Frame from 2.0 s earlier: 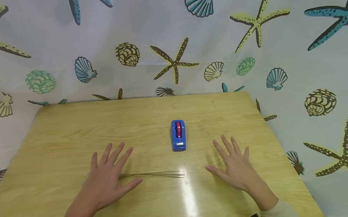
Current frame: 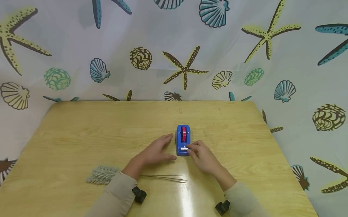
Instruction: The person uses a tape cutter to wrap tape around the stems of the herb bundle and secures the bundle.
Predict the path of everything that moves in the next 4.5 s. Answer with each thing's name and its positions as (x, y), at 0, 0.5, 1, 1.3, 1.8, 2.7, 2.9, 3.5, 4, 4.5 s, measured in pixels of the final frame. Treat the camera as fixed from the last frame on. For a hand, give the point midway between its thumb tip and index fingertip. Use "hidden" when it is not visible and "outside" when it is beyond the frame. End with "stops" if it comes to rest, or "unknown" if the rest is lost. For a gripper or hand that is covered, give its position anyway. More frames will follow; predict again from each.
dried herb bundle: (113, 175) (113, 175) (113, 175) (113, 175) (113, 175) (113, 175) (113, 175) (113, 175) (113, 175) (130, 174)
strip of clear tape: hidden (184, 145) (184, 145) (184, 145) (184, 146) (185, 153) (185, 154) (185, 157) stops
left hand: (166, 140) (172, 135) (173, 135) (173, 135) (173, 135) (173, 136) (173, 136) (173, 136) (174, 136) (146, 166)
right hand: (176, 144) (176, 143) (175, 142) (175, 142) (175, 144) (176, 153) (176, 154) (176, 158) (178, 162) (179, 163)

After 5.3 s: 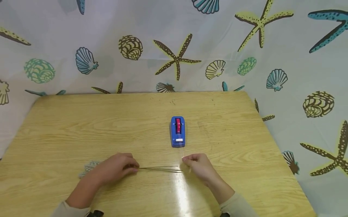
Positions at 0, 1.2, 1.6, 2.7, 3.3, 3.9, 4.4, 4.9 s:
dried herb bundle: (124, 168) (145, 159) (152, 157) (161, 157) (162, 156) (162, 158) (162, 157) (162, 155)
left hand: (134, 164) (159, 154) (165, 153) (170, 151) stops

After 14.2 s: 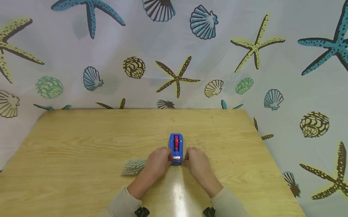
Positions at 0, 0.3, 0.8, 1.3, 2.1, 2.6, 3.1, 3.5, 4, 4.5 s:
left hand: (162, 156) (162, 156) (163, 156) (165, 134) (167, 135) (167, 134) (161, 154) (163, 161) stops
right hand: (174, 156) (171, 156) (171, 156) (171, 155) (171, 155) (171, 159) (170, 161) stops

